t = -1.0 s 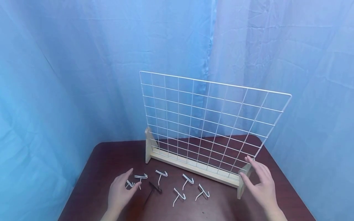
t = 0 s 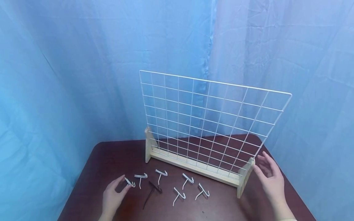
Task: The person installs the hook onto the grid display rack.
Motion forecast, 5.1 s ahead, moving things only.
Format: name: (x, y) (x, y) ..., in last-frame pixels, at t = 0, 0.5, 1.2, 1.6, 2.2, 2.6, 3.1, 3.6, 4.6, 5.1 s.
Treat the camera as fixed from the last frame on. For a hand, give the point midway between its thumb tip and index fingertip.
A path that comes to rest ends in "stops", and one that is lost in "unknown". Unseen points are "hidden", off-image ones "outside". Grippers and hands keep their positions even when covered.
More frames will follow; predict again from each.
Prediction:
white metal grid hook: (129, 183) (129, 183) (129, 183) (129, 183) (128, 183) (128, 183) (128, 184) (128, 184) (133, 181) (139, 174)
left hand: (131, 179) (129, 180) (130, 183) (130, 184) (130, 185) (130, 185) (130, 185) (129, 185) (133, 180) (138, 173)

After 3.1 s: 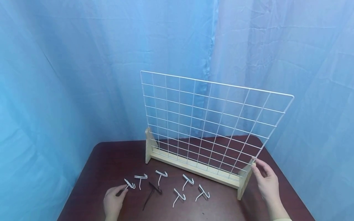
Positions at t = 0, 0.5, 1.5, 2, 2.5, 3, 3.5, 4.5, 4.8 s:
white metal grid hook: (128, 185) (128, 185) (133, 182) (139, 175) (147, 166) (156, 157) (163, 145) (162, 123) (161, 118)
left hand: (130, 186) (129, 186) (133, 181) (138, 173) (147, 166) (156, 155) (162, 145) (162, 123) (161, 118)

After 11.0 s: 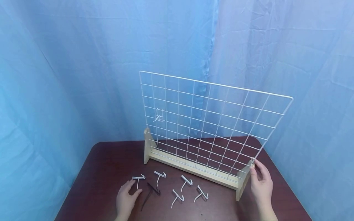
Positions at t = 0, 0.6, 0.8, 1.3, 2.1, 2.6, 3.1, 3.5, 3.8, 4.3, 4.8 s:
white metal grid hook: (138, 179) (138, 179) (138, 179) (138, 179) (139, 179) (139, 180) (138, 180) (140, 180) (142, 180) (143, 174) (148, 169)
left hand: (141, 184) (140, 184) (140, 184) (139, 183) (139, 183) (138, 183) (138, 183) (140, 180) (140, 178) (141, 173) (146, 169)

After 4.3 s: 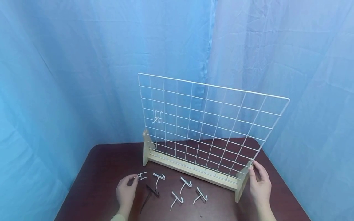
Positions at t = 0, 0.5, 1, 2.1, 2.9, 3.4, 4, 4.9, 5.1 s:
white metal grid hook: (141, 176) (146, 171) (153, 166) (166, 148) (167, 130) (169, 122) stops
left hand: (140, 175) (145, 171) (152, 166) (164, 148) (165, 131) (167, 123) (167, 120) (170, 122) (170, 124)

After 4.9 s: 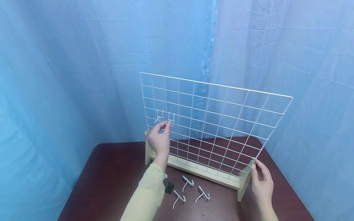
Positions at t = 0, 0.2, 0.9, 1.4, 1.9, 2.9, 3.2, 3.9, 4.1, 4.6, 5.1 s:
left hand: (171, 121) (172, 123) (169, 134) (167, 141) (167, 151) (170, 174) (170, 180) (176, 191) (177, 194) (179, 200) (181, 201)

